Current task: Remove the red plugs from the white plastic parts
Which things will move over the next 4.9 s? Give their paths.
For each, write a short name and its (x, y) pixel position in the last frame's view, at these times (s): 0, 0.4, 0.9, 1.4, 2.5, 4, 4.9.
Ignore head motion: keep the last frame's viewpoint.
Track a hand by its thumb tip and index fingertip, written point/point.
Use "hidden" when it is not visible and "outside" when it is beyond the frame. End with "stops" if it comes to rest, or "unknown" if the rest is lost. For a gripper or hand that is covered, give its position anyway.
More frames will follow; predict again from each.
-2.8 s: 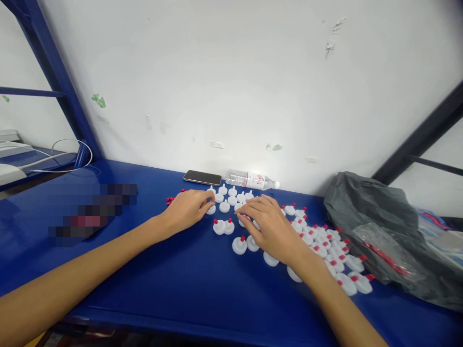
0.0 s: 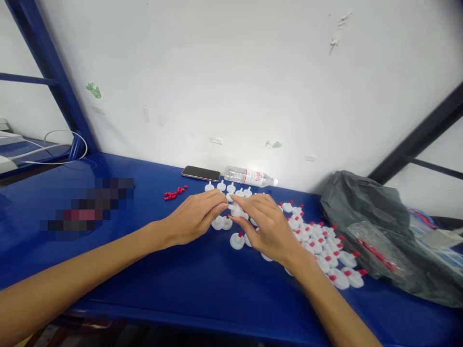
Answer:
white plastic cap with nozzle: (236, 209) (232, 210) (217, 198) (207, 220) (219, 224) stops
white plastic cap with nozzle: hidden hidden hidden (223, 204) (218, 209) (255, 222) (245, 217)
left hand: (225, 206)/(221, 216) (225, 207)/(216, 220) (210, 189)/(205, 200) (210, 214)/(197, 219) (220, 206)/(220, 208) (177, 188)/(180, 190) (175, 187)/(180, 188)
right hand: (234, 216)/(229, 197) (234, 218)/(225, 199) (228, 216)/(222, 199) (235, 217)/(232, 220) (241, 207)/(236, 198) (236, 224)/(246, 230) (241, 216)/(245, 224)

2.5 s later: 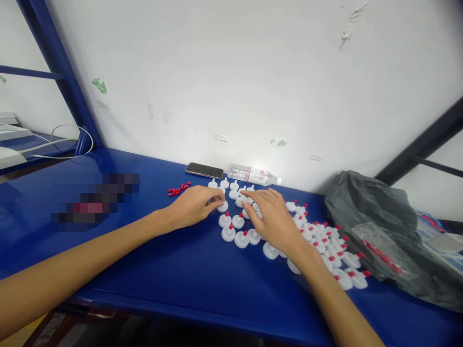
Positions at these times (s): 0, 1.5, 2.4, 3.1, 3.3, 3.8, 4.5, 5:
white plastic cap with nozzle: (222, 205) (259, 220) (250, 214) (249, 209) (246, 204) (239, 199) stops
left hand: (224, 203)/(224, 205) (181, 184)/(184, 186) (179, 184)/(183, 184) (189, 169)/(194, 172) (212, 179)/(218, 178) (226, 204)/(237, 206) stops
right hand: (245, 204)/(240, 196) (240, 221)/(249, 228) (245, 213)/(249, 221) (247, 205)/(247, 211) (247, 207)/(243, 206) (244, 209)/(233, 191) stops

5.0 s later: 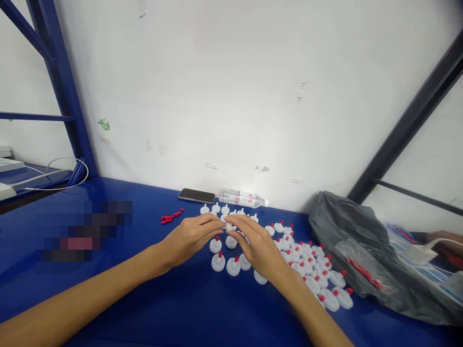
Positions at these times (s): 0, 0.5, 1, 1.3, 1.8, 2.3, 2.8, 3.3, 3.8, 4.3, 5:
white plastic cap with nozzle: (229, 226) (228, 229) (224, 232) (223, 232) (224, 236) (231, 242) stops
white plastic cap with nozzle: hidden hidden hidden hidden hidden hidden (253, 220) (257, 215) (253, 217) (239, 225) (229, 224)
small red plug: hidden hidden (224, 245) (223, 244) (222, 243) (234, 235) stops
left hand: (220, 231)/(225, 229) (221, 241)/(233, 238) (227, 248)/(236, 224) (225, 246)/(232, 228) (224, 246)/(231, 234) (219, 225)/(224, 218) (217, 230)/(218, 234) (188, 203)/(189, 208) (186, 209)/(186, 213) (218, 225)/(223, 221) (224, 230)/(224, 227)
right hand: (232, 233)/(223, 219) (232, 236)/(221, 220) (218, 259)/(223, 207) (219, 254)/(221, 219) (218, 250)/(219, 224) (245, 221)/(238, 207) (254, 223)/(253, 214) (256, 217)/(254, 210) (253, 220)/(248, 213) (243, 230)/(232, 211) (232, 235)/(225, 212)

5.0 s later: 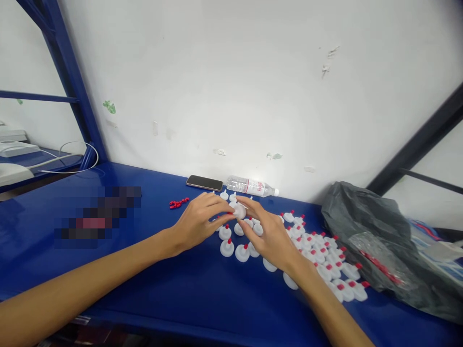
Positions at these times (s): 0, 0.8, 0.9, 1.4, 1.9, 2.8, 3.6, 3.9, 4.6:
white plastic cap with nozzle: (239, 211) (239, 220) (240, 222) (278, 201) (274, 209) hidden hidden hidden hidden
white plastic cap with nozzle: hidden hidden hidden hidden hidden (258, 208) (267, 198) (268, 202) (237, 209)
left hand: (234, 216)/(234, 214) (231, 224)/(236, 229) (231, 225)/(236, 231) (220, 204)/(227, 203) (209, 195)/(213, 196) (199, 197)/(200, 196) (189, 196)/(188, 198) (194, 192)/(196, 193) (226, 212)/(230, 209)
right hand: (242, 222)/(235, 198) (234, 229)/(231, 204) (235, 231)/(230, 204) (272, 203)/(274, 194) (273, 201)/(271, 200) (264, 207)/(258, 199) (267, 203)/(264, 193) (266, 205)/(265, 195) (242, 224)/(233, 221)

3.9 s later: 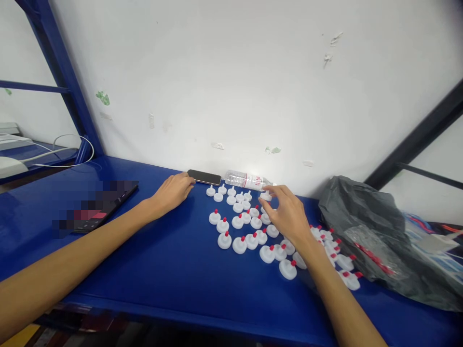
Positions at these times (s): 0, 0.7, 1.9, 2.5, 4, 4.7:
white plastic cap with nozzle: (265, 196) (234, 202) (239, 210) (238, 211) (215, 206) (214, 209)
white plastic cap with nozzle: hidden hidden hidden hidden (248, 204) (261, 200)
left hand: (191, 186)/(194, 187) (223, 205)/(227, 203) (228, 212)/(227, 208) (228, 211)/(222, 221) (211, 203)/(219, 203) (187, 189)/(184, 193)
right hand: (264, 199)/(263, 189) (239, 217)/(230, 214) (237, 219)/(234, 198) (234, 220)/(232, 203) (250, 205)/(243, 203) (260, 201)/(257, 195)

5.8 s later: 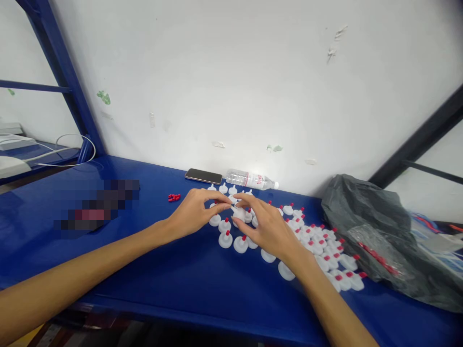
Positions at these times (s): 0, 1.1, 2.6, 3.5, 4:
white plastic cap with nozzle: (239, 211) (242, 207) (249, 198) (252, 225) (249, 226)
left hand: (230, 205)/(232, 206) (231, 209)/(231, 208) (219, 195)/(220, 202) (196, 196)/(196, 200) (197, 195)/(200, 198)
right hand: (237, 218)/(232, 196) (235, 220)/(234, 198) (247, 202)/(244, 187) (247, 221)/(250, 224) (246, 222)/(248, 223)

